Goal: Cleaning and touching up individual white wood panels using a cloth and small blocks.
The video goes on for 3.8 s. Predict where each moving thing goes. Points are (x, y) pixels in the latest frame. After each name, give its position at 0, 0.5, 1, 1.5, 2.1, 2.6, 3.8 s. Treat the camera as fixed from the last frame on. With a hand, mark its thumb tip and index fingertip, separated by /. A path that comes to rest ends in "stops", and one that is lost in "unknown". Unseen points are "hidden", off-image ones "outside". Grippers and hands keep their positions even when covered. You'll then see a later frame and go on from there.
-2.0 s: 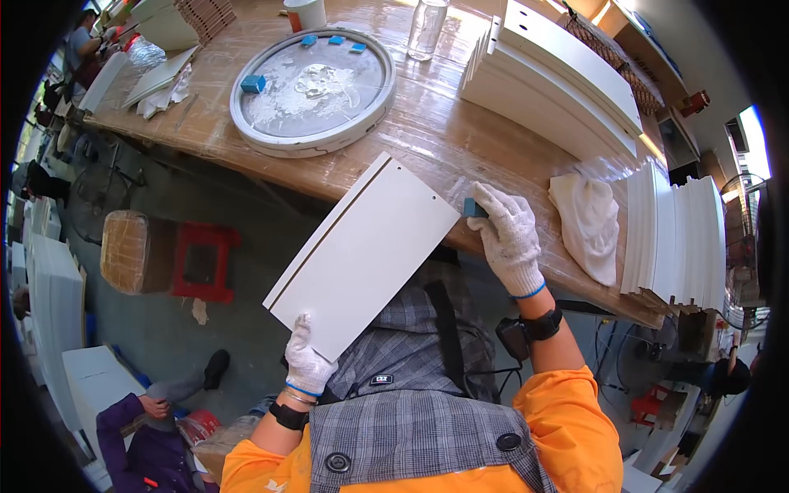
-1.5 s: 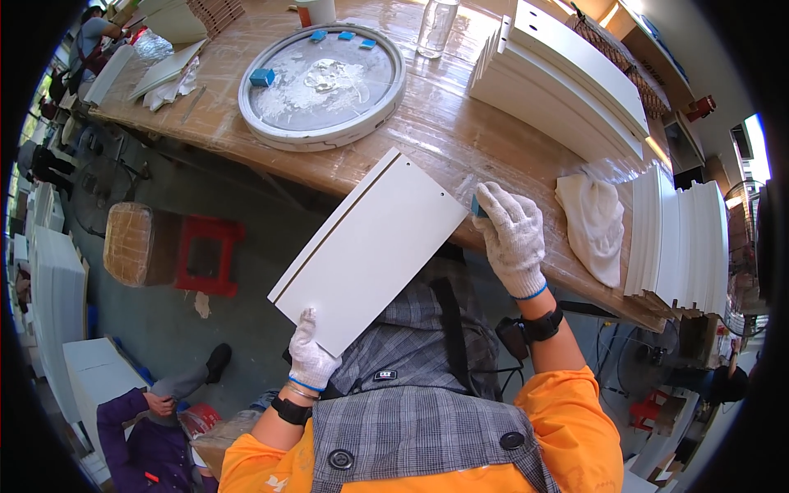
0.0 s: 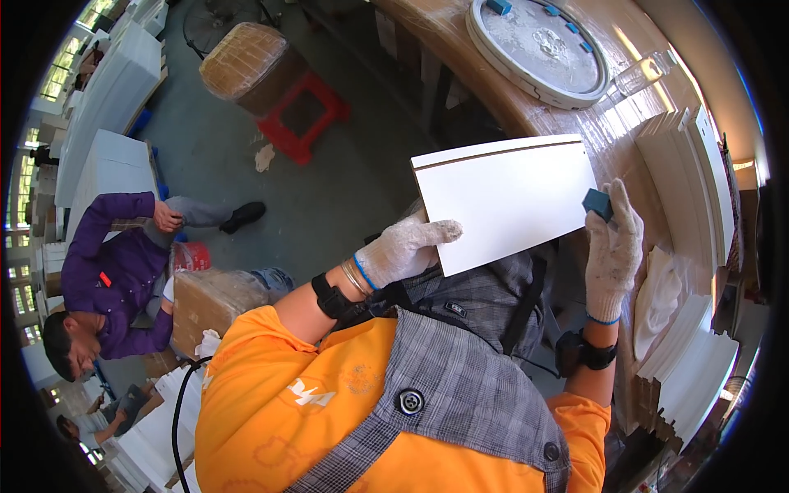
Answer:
white grooved wood panel: (505, 201) (519, 218) (518, 218) (498, 206) (518, 198) stops
small blue block: (598, 203) (435, 163) (431, 163) (531, 182) (477, 284) (474, 289) (475, 291)
left hand: (456, 221)/(471, 199) (490, 250)/(490, 227) (494, 259)/(488, 230) (473, 205)/(492, 199) (475, 209)/(491, 189) (479, 212)/(495, 192) (480, 212)/(498, 195)
right hand: (592, 216)/(612, 188) (458, 179)/(425, 131) (450, 179)/(412, 137) (525, 209)/(536, 154) (479, 307)/(477, 270) (480, 306)/(480, 274) (480, 311)/(486, 281)

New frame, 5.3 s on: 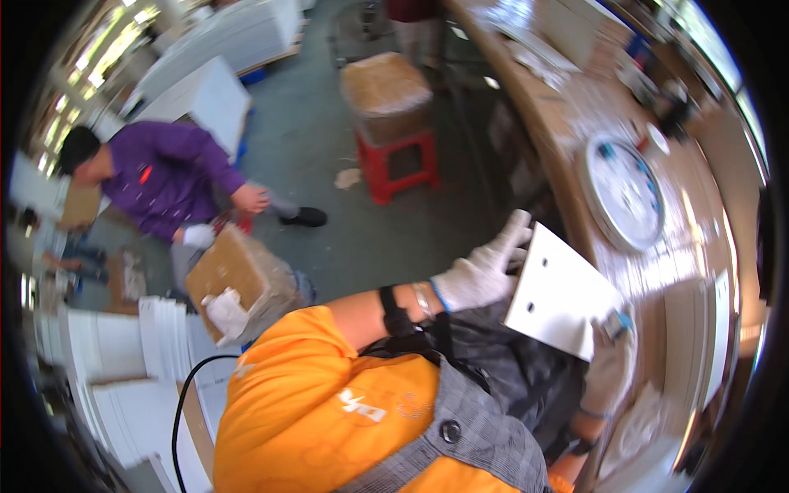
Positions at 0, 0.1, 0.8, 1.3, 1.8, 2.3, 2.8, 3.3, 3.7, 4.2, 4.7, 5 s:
white grooved wood panel: (565, 293) (559, 296) (559, 306) (553, 323) (550, 317) (544, 321) stops
small blue block: (618, 325) (608, 330) (623, 355) (627, 378) (638, 366) (634, 302) (626, 298) (636, 321) (620, 360) (617, 352) stops
left hand: (529, 276)/(531, 224) (517, 282)/(526, 243) (504, 254)/(523, 269) (520, 283)/(524, 290) (505, 283)/(512, 287) (494, 286)/(502, 287) (496, 287)/(504, 288) (493, 285)/(500, 285) stops
right hand: (631, 338)/(626, 313) (626, 340)/(621, 318) (634, 363)/(631, 345) (637, 387)/(641, 368) (648, 371)/(652, 357) (634, 307)/(639, 288) (631, 303)/(631, 283) (634, 327)/(644, 311) (615, 367)/(633, 351) (613, 363)/(629, 343) stops

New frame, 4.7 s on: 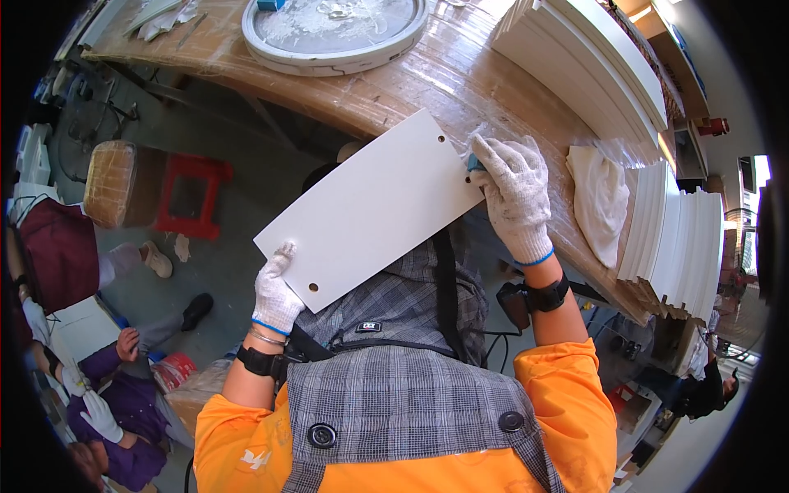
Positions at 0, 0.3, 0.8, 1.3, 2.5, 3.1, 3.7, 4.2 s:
white grooved wood panel: (372, 208) (371, 208) (371, 207) (370, 208) (370, 208) (370, 207) (354, 190) (361, 191)
small blue block: (475, 161) (475, 161) (475, 163) (476, 162) (479, 162) (499, 153) (487, 169) (474, 154)
right hand: (484, 177)/(480, 142) (482, 177)/(479, 143) (479, 179)/(481, 144) (479, 179)/(482, 142) (481, 177)/(482, 143) (496, 169)/(504, 136) (485, 182)/(497, 149) (480, 163)/(477, 134)

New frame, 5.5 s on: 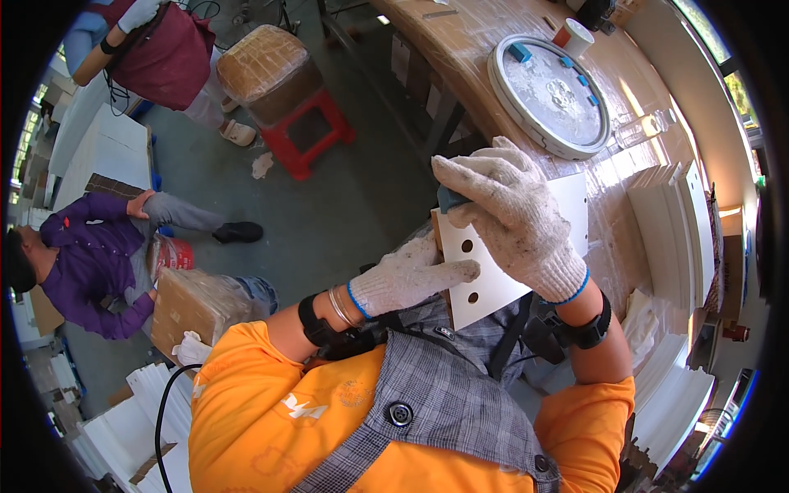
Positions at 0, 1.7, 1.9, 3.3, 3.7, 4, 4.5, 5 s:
white grooved wood panel: (512, 253) (508, 236) (504, 234) (568, 260) (619, 313) (627, 294) (651, 327) (675, 396)
small blue block: (450, 197) (582, 194) (610, 184) (565, 124) stops
left hand: (475, 269)/(466, 235) (465, 254)/(470, 232) (442, 246)/(448, 228) (536, 280)/(529, 243) (603, 360)/(615, 318) (600, 394)/(603, 377) (532, 320)/(545, 296) (467, 261)/(473, 254)
right hand: (473, 207)/(451, 166) (589, 207)/(602, 169) (599, 191)/(618, 162) (550, 302)/(559, 266) (578, 367)/(582, 335) (596, 377)/(608, 361) (643, 400)/(647, 380) (650, 430)/(652, 427)

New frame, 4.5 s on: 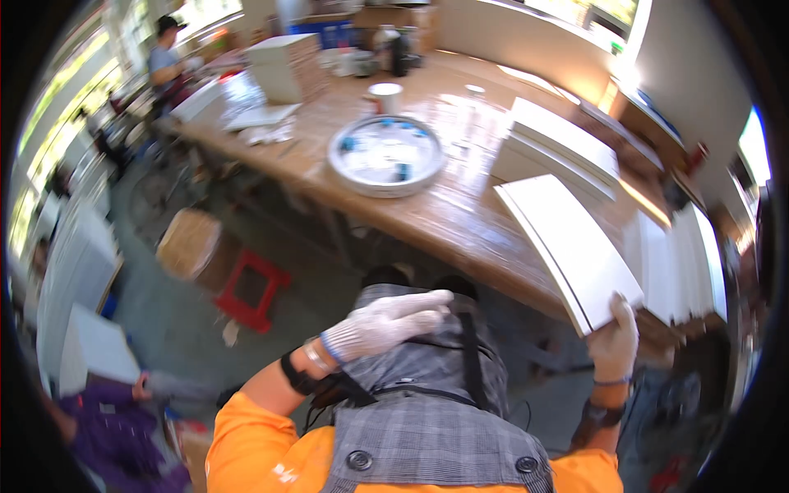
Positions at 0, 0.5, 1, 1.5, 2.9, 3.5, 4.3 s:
white grooved wood panel: (571, 246) (669, 264) (652, 253) hidden hidden hidden hidden
left hand: (434, 318)/(445, 298) (385, 314)/(394, 308) (385, 315)/(396, 311) (399, 307)/(391, 316) (384, 305)/(398, 301) (393, 304)/(405, 300) (399, 304)/(410, 306)
right hand: (620, 297)/(610, 282) (674, 307)/(674, 304) (661, 282)/(647, 288) (468, 151)/(457, 168) (480, 149)/(462, 164) (504, 144)/(482, 157) (607, 189)/(586, 189)

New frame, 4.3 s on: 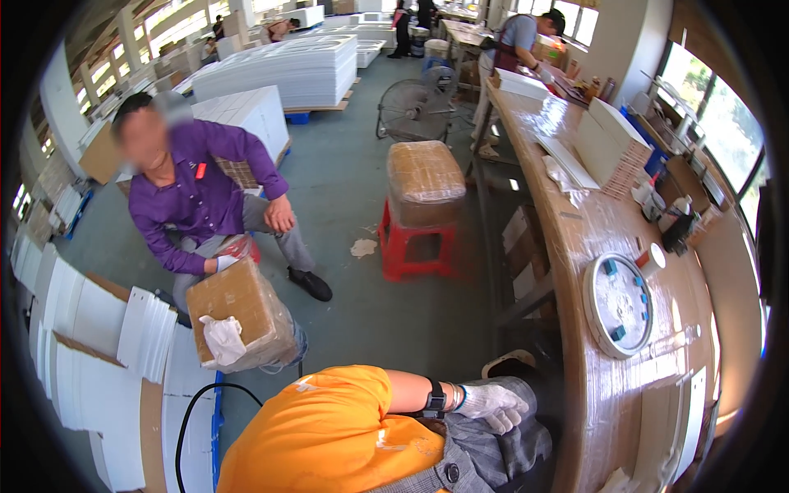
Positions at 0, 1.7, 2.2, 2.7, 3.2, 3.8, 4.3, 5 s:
white wood panel with holes: (693, 419) (693, 419) (693, 419) (684, 419) (561, 397) (558, 420) (556, 423) (537, 423)
white cloth: (616, 482) (616, 482) (616, 482) (616, 482) (616, 482) outside (552, 427) (585, 427)
left hand: (520, 404)/(522, 412) (523, 402)/(523, 409) (522, 401)/(527, 409) (541, 397)/(533, 405) (548, 376)/(556, 379) (575, 400)/(578, 401) (552, 426)/(566, 411) (561, 395)/(566, 406)

